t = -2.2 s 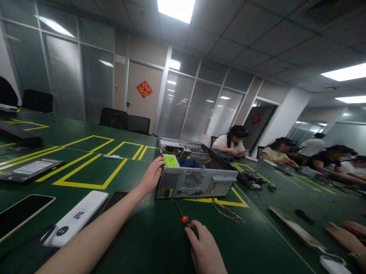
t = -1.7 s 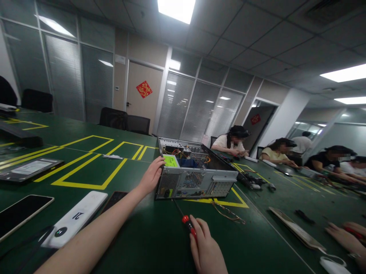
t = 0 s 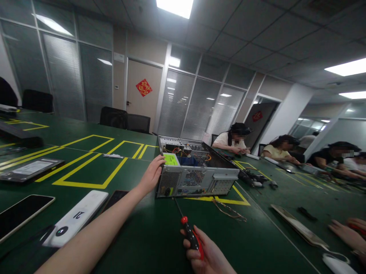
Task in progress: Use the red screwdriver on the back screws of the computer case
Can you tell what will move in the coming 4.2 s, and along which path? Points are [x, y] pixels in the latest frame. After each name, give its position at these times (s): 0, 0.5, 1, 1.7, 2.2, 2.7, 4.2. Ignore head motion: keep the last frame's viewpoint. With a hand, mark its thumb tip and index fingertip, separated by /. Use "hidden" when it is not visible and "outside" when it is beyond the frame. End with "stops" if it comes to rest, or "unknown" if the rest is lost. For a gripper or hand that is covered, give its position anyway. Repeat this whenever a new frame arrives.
red and black screwdriver: [186, 224] [186, 224] [184, 225] [185, 224] [186, 219] [172, 224] [166, 225]
right hand: [192, 225]/[185, 232] [192, 224]/[184, 230] [190, 227]/[182, 232] [191, 224]/[185, 231] [191, 222]/[185, 224] [177, 223]/[169, 235] [168, 222]/[160, 235]

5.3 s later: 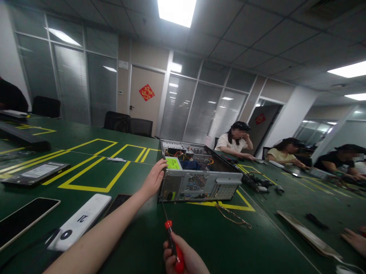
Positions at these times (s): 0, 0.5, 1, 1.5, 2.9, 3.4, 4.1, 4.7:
red and black screwdriver: [170, 231] [171, 230] [169, 229] [178, 215] [179, 206] [172, 208] [171, 206] [176, 208]
right hand: [171, 232]/[167, 243] [173, 227]/[172, 239] [171, 227]/[164, 237] [183, 214]/[173, 219] [183, 201]/[175, 213] [182, 229]/[168, 208] [182, 233]/[167, 212] [190, 216]/[174, 213]

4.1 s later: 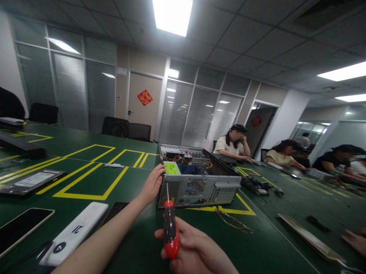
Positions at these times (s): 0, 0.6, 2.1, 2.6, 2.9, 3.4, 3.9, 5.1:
red and black screwdriver: [169, 212] [175, 215] [188, 218] [198, 217] [203, 209] [202, 210] [202, 210] [200, 213]
right hand: [181, 241]/[166, 219] [189, 222]/[173, 220] [195, 234]/[185, 217] [199, 222]/[195, 232] [209, 217]/[208, 210] [212, 224]/[217, 207] [208, 228]/[218, 209] [206, 236]/[201, 219]

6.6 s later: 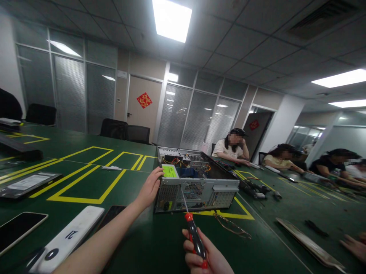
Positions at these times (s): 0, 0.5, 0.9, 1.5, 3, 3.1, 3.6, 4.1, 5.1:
red and black screwdriver: [190, 223] [192, 222] [191, 223] [195, 221] [176, 221] stops
right hand: [196, 225]/[186, 231] [196, 225]/[185, 230] [197, 225]/[191, 232] [201, 224]/[199, 232] [181, 221]/[178, 237] [183, 220]/[177, 234] [181, 220]/[179, 231] [179, 221]/[177, 234] [183, 219]/[180, 231]

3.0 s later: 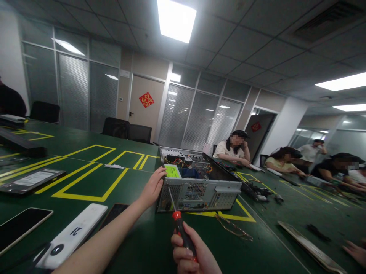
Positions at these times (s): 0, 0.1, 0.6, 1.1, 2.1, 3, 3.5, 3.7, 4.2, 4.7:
red and black screwdriver: [178, 221] [179, 221] [180, 220] [179, 220] [180, 222] [170, 244] [170, 244] [170, 244] [159, 244] [161, 245]
right hand: [184, 221]/[180, 237] [185, 220]/[180, 234] [184, 220]/[182, 231] [182, 221]/[180, 234] [186, 219]/[182, 231] [174, 239]/[165, 252] [174, 238]/[165, 252] [173, 240]/[164, 253] [162, 268]/[155, 256] [167, 268]/[157, 250]

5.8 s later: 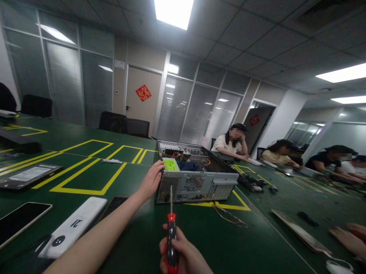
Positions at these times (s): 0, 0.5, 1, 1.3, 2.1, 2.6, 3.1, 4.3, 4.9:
red and black screwdriver: [172, 225] [182, 213] [183, 213] [186, 210] [187, 207] [195, 209] [201, 204] [196, 210] [194, 210]
right hand: [174, 237]/[164, 227] [184, 222]/[176, 212] [187, 220]/[174, 217] [198, 238]/[184, 215] [199, 228]/[186, 211] [204, 215]/[190, 213] [205, 216]/[206, 204] [204, 208]/[200, 218] [198, 210]/[195, 218]

